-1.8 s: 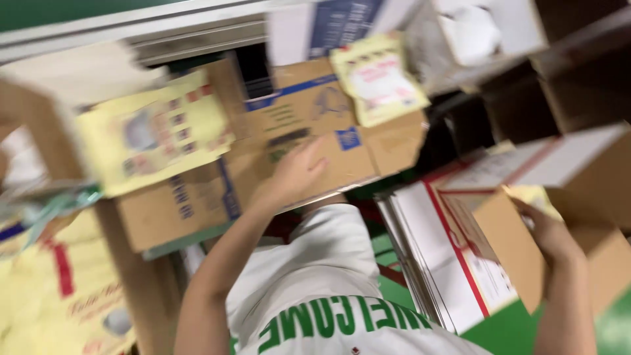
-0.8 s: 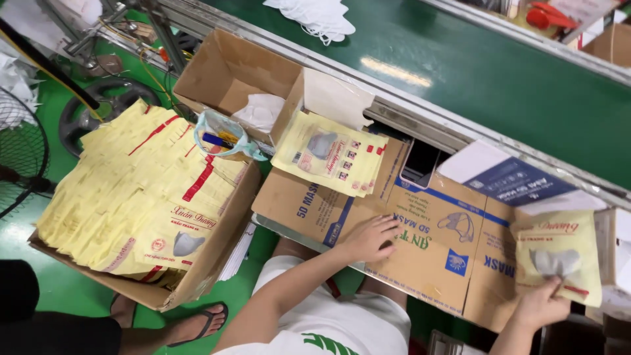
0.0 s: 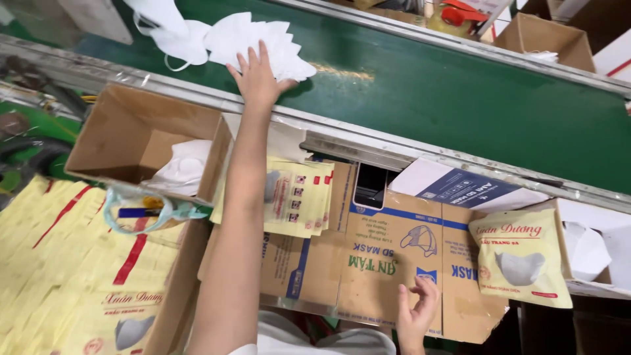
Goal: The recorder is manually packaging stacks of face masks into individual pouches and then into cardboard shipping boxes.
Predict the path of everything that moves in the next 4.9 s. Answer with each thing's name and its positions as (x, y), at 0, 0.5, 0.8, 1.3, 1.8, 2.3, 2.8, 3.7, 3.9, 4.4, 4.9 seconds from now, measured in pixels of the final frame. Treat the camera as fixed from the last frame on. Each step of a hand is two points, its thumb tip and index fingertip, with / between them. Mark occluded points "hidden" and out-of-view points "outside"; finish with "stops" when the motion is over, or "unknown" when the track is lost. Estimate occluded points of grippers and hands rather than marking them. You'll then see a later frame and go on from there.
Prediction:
stack of white face masks: (258, 47) (438, 241) (374, 258) (368, 262) (359, 250) (375, 263) (386, 258) (380, 302) (375, 296) hidden hidden
yellow mask pouch: (281, 195) (281, 195) (281, 195) (281, 195) (281, 195) (268, 193) (288, 200) (324, 285) (329, 290) (325, 284) (321, 296)
left hand: (293, 88)/(258, 37) (402, 295)/(407, 227) (363, 282)/(365, 221) (362, 289)/(351, 226) (349, 272)/(341, 236) (303, 210)/(299, 202) (314, 225)/(312, 220) (362, 303)/(358, 289) (355, 293)/(347, 276) (333, 256)/(332, 253) (340, 277)/(342, 265)
right hand: (403, 287)/(420, 280) (395, 265)/(420, 246) (372, 288)/(402, 253) (351, 283)/(392, 244) (350, 279)/(380, 248) (379, 281)/(391, 269) (388, 274)/(398, 259) (378, 313)/(395, 276) (388, 305)/(391, 283) (369, 284)/(376, 262) (356, 285)/(357, 281)

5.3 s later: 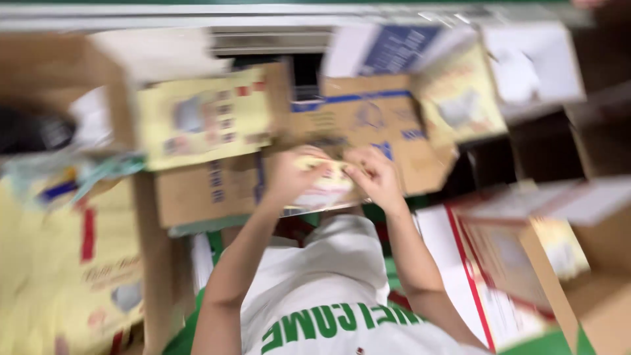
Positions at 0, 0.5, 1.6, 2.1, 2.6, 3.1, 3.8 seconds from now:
yellow mask pouch: (321, 183) (441, 87) (434, 77) (426, 72) stops
left hand: (324, 166)/(322, 158) (316, 156)/(305, 128) (317, 167)/(314, 146) (317, 167)/(311, 145) (251, 164)/(249, 169) (149, 200)/(135, 197) (108, 278)/(66, 280)
right hand: (347, 173)/(350, 156) (446, 104)/(461, 65) (432, 111)/(485, 116) (326, 159)/(330, 143) (325, 156)/(325, 153) (330, 152)/(329, 150) (328, 158)/(327, 156)

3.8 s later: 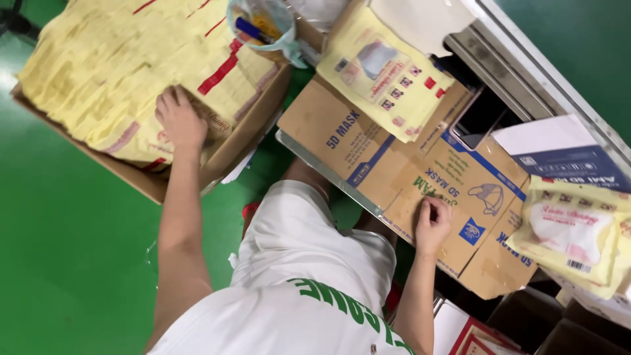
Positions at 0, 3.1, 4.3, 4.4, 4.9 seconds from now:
bunch of empty yellow pouches: (182, 128) (370, 58) stops
stack of white face masks: hidden hidden outside outside (544, 198)
right hand: (427, 203)/(428, 200) (439, 207)/(442, 203) (445, 197)/(448, 195) (446, 196)/(449, 194) (475, 199)/(503, 194)

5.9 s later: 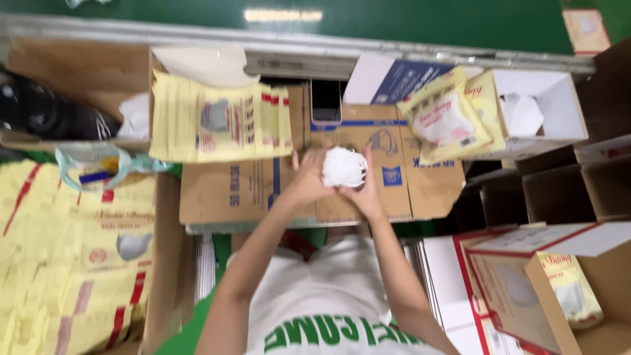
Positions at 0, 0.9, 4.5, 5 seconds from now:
yellow mask pouch: (225, 121) (228, 111) (409, 197) (380, 169)
left hand: (342, 187)/(330, 138) (267, 119)/(258, 116) unknown
right hand: (337, 188)/(366, 144) (352, 174)/(357, 164) (385, 196)/(386, 186) (377, 183)/(389, 155)

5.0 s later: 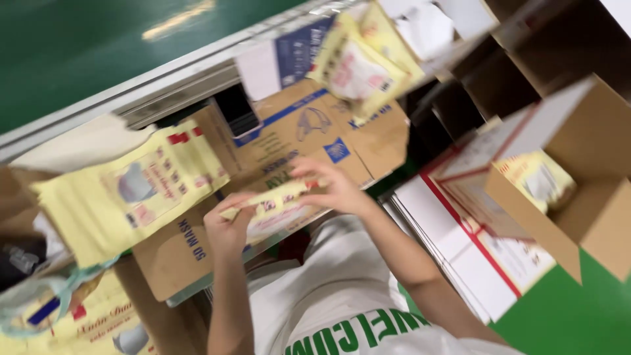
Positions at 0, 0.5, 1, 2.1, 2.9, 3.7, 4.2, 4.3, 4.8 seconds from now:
yellow mask pouch: (274, 209) (324, 93) (331, 82) (331, 89) stops
stack of white face masks: hidden outside outside outside (6, 73) (282, 161) (277, 181) (279, 183) (275, 180)
left hand: (255, 204)/(253, 197) (293, 201)/(281, 184) (289, 200)/(278, 183) (290, 201)/(279, 185) (72, 87)/outside (288, 193)/(231, 145) (305, 196)/(260, 151) (302, 197)/(252, 154) (297, 194)/(265, 158)
right hand: (299, 203)/(295, 172) (353, 91)/(339, 58) (329, 111)/(318, 95) (290, 187)/(284, 178) (296, 188)/(291, 178) (309, 175)/(305, 156) (288, 191)/(285, 157) (295, 185)/(293, 167) (290, 195)/(301, 145)

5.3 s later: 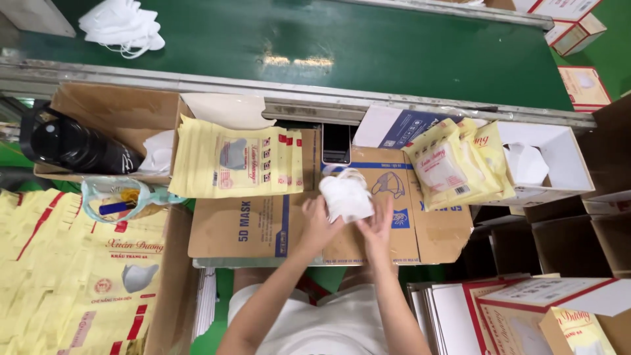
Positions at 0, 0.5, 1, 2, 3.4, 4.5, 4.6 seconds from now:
stack of white face masks: (346, 196) (365, 206) (371, 208) (365, 213) hidden hidden hidden
yellow mask pouch: (241, 161) (240, 163) (244, 157) (338, 174) (348, 228) (423, 163) (426, 163)
left hand: (345, 221)/(334, 201) (279, 173)/(272, 163) (266, 174)/(268, 165) (339, 198)/(337, 189) (346, 206)/(346, 205) (334, 227)/(332, 207) (335, 224)/(333, 205)
right hand: (354, 221)/(375, 196) (370, 218)/(376, 209) (377, 220)/(382, 210) (378, 219)/(384, 205) (377, 233)/(378, 225) (402, 188)/(414, 175) (366, 209)/(368, 197)

